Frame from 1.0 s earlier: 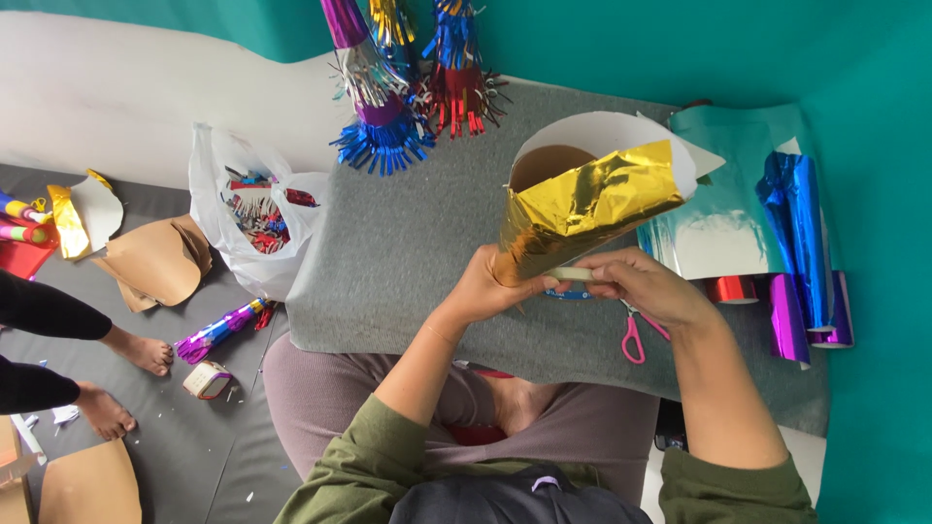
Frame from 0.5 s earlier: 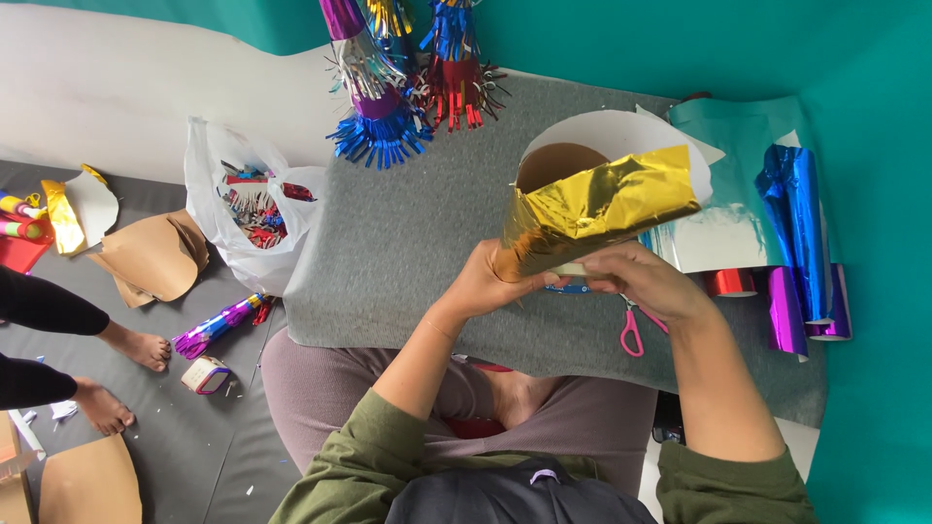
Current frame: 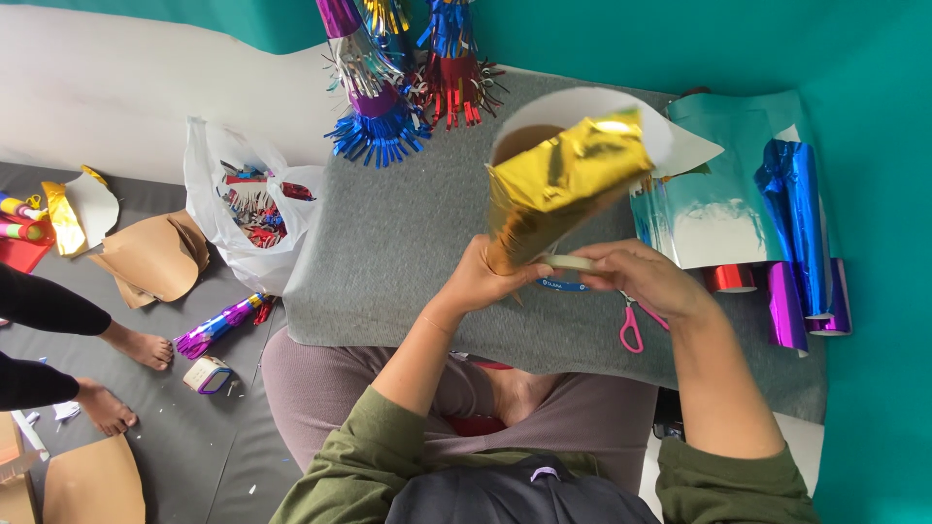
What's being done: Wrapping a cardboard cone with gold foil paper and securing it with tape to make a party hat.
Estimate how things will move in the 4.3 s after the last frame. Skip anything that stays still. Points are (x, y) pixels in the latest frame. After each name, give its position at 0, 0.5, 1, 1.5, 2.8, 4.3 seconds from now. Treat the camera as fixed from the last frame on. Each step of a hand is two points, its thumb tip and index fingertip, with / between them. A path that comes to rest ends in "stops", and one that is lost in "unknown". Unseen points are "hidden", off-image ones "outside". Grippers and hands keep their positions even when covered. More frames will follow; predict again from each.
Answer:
gold foil-wrapped cardboard cone: (550, 186) (548, 183) (512, 163) (509, 154) (542, 154) (532, 149)
roll of clear tape: (568, 271) (567, 272) (575, 267) (552, 260) (542, 275) (555, 230)
pink-handled scissors: (632, 317) (632, 317) (632, 317) (632, 317) (636, 307) (608, 251)
left hand: (556, 278)/(545, 274) (552, 272)/(536, 275) (548, 261)/(540, 251) (556, 255)/(549, 241) (545, 268)/(540, 263) (536, 264)/(535, 260)
right hand: (600, 267)/(562, 262) (588, 266)/(582, 259) (633, 235)/(623, 242) (568, 227)/(564, 229) (638, 327)/(632, 291) (620, 262)/(616, 255)

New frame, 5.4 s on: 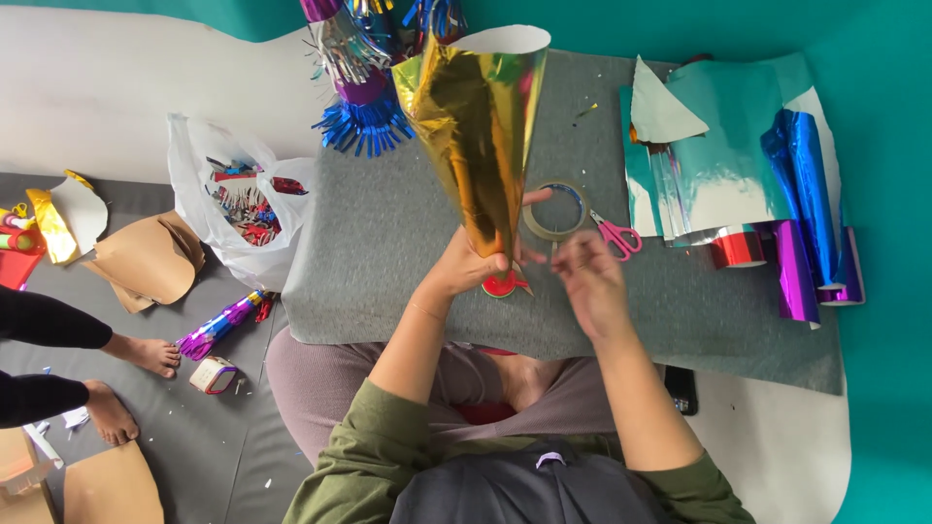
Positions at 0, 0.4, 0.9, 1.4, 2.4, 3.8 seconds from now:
gold foil-wrapped cardboard cone: (481, 146) (505, 155) (506, 155) (508, 151) (448, 131) (542, 204)
left hand: (518, 271)/(538, 197) (526, 268)/(543, 225) (520, 274)/(534, 244) (528, 271)/(542, 233) (524, 228)/(515, 214) (400, 240)/(409, 226)
right hand: (576, 245)/(574, 243) (525, 263)/(526, 260) (508, 264)/(524, 242) (500, 265)/(502, 253) (521, 266)/(498, 258) (544, 357)/(537, 339)

